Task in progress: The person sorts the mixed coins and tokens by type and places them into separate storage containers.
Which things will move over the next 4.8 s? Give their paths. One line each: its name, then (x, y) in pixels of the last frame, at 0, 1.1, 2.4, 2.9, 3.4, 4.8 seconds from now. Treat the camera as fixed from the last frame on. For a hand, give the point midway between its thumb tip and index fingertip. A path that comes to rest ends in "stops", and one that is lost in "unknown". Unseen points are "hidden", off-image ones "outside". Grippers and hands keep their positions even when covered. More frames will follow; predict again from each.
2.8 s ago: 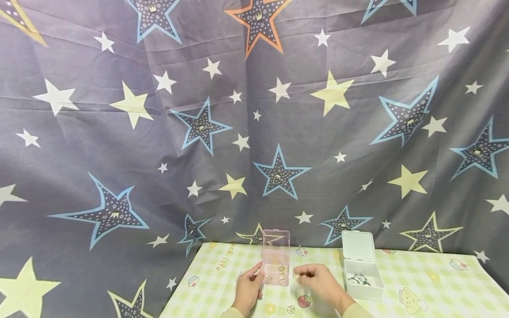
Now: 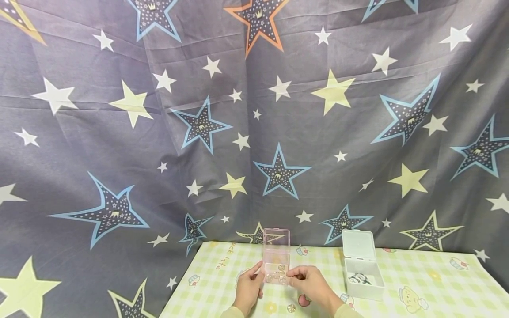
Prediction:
silver coin: (290, 308) (290, 308) (288, 307) (290, 292) (291, 277) (282, 269)
right hand: (280, 277) (285, 305) (284, 307) (282, 303) (284, 275) (279, 269)

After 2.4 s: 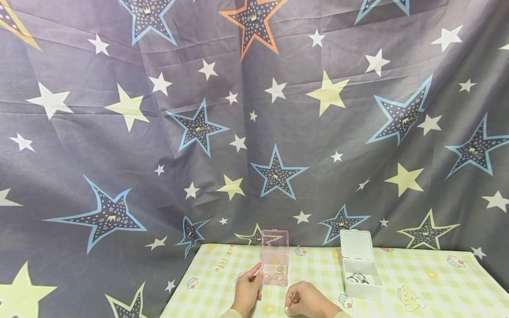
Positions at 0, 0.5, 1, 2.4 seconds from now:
silver coin: (287, 308) (288, 292) (290, 278) (281, 270)
right hand: (283, 308) (281, 304) (282, 276) (278, 270)

